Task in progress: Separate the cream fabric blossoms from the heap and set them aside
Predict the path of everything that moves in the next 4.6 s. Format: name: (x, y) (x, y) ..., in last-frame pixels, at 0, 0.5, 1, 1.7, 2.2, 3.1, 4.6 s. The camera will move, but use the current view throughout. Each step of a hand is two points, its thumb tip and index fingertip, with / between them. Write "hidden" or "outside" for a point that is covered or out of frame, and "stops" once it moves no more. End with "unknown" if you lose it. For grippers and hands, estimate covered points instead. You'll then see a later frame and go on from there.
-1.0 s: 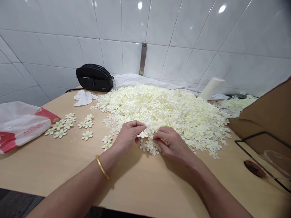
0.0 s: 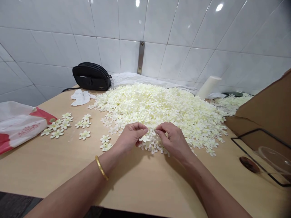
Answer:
cream fabric blossom: (145, 139) (144, 138) (148, 131) (152, 133) (151, 130) (149, 131) (151, 133)
left hand: (150, 130)/(147, 132) (149, 126)/(147, 129) (151, 128)/(147, 135) (154, 134)/(153, 136) (152, 129)/(151, 135) (150, 131)/(152, 135) (152, 135)/(154, 136)
right hand: (158, 130)/(157, 134) (150, 137)/(148, 137) (153, 133)/(149, 134) (159, 137)/(153, 140) (157, 131)/(152, 133) (153, 132)/(147, 132) (155, 135)/(148, 137)

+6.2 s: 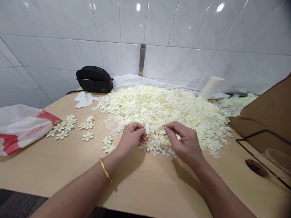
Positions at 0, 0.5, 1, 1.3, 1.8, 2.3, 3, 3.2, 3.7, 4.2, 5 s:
cream fabric blossom: (161, 131) (144, 161) stops
cream fabric blossom: (147, 129) (149, 127) (156, 135) (155, 133) (155, 136) (156, 136) (152, 133) (153, 134) (155, 136) (153, 134) (155, 130)
left hand: (147, 129)/(145, 131) (149, 128)/(148, 130) (155, 131)/(155, 134) (158, 136)/(153, 137) (158, 134)/(154, 139) (158, 133)/(153, 140) (156, 135)/(152, 137) (156, 137)/(155, 138) (157, 138)/(156, 141) (157, 136)/(155, 140) (157, 134)/(154, 137)
right hand: (166, 131)/(163, 134) (151, 149)/(154, 157) (160, 130)/(160, 136) (158, 129)/(162, 139) (157, 131)/(156, 138) (158, 130)/(159, 138) (157, 135)/(149, 138) (158, 136)/(150, 138) (161, 139)/(153, 142) (158, 137)/(152, 142) (161, 127)/(159, 131)

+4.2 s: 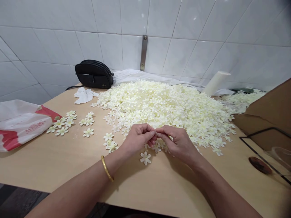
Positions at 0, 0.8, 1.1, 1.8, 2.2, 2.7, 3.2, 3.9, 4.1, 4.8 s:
cream fabric blossom: (155, 131) (157, 126) (156, 129) (158, 129) (152, 133) (158, 126) (155, 130) (159, 130) (157, 131) (155, 131)
left hand: (159, 133)/(158, 137) (159, 131)/(156, 134) (157, 130)/(157, 129) (158, 131)/(159, 126) (150, 131)/(159, 130) (153, 122)/(155, 125) (156, 127)/(153, 133) (161, 132)/(159, 132) (157, 131)/(154, 133) (153, 131)/(154, 132)
right hand: (160, 134)/(154, 139) (164, 124)/(161, 128) (161, 128)/(158, 131) (166, 130)/(162, 132) (164, 140)/(155, 140) (167, 124)/(168, 131) (160, 128)/(158, 132) (162, 125)/(164, 134) (161, 127)/(159, 133) (160, 131)/(154, 131)

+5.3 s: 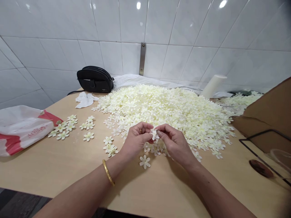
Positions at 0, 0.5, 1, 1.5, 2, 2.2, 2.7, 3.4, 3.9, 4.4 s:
left hand: (155, 136)/(154, 130) (155, 132)/(153, 137) (157, 135)/(154, 137) (156, 131)/(152, 135) (155, 133)/(154, 136) (155, 135)/(156, 138) (155, 133)/(154, 129) (155, 132)/(151, 135) (158, 133)/(153, 137) (158, 135)/(152, 134)
right hand: (159, 132)/(155, 134) (160, 132)/(156, 134) (162, 131)/(158, 131) (161, 134)/(152, 133) (159, 135)/(151, 136) (159, 136)/(151, 139) (160, 134)/(155, 137) (160, 132)/(155, 135) (161, 134)/(153, 136) (160, 136)/(153, 138)

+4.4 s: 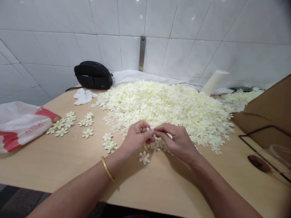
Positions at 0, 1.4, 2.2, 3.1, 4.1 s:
left hand: (157, 131)/(152, 130) (156, 131)/(157, 134) (157, 132)/(157, 136) (152, 131)/(152, 133) (147, 132)/(146, 134)
right hand: (160, 132)/(152, 134) (161, 129)/(160, 133) (159, 130)/(158, 134) (158, 130)/(154, 134) (161, 131)/(156, 133)

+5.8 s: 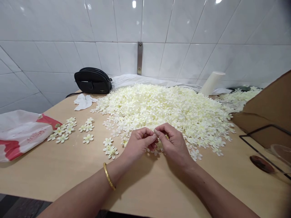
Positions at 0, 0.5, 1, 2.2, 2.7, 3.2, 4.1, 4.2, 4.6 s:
left hand: (160, 136)/(156, 139) (156, 134)/(154, 137) (155, 134)/(153, 138) (152, 131)/(150, 134) (155, 132)/(155, 136) (156, 134)/(154, 136) (154, 135)/(155, 139) (154, 136)/(155, 139) (154, 129)/(154, 138)
right hand: (159, 132)/(157, 136) (159, 134)/(153, 136) (159, 134)/(156, 139) (157, 135)/(153, 137) (159, 130)/(156, 127) (157, 132)/(153, 128) (158, 135)/(151, 139) (157, 135)/(152, 142) (158, 135)/(152, 139)

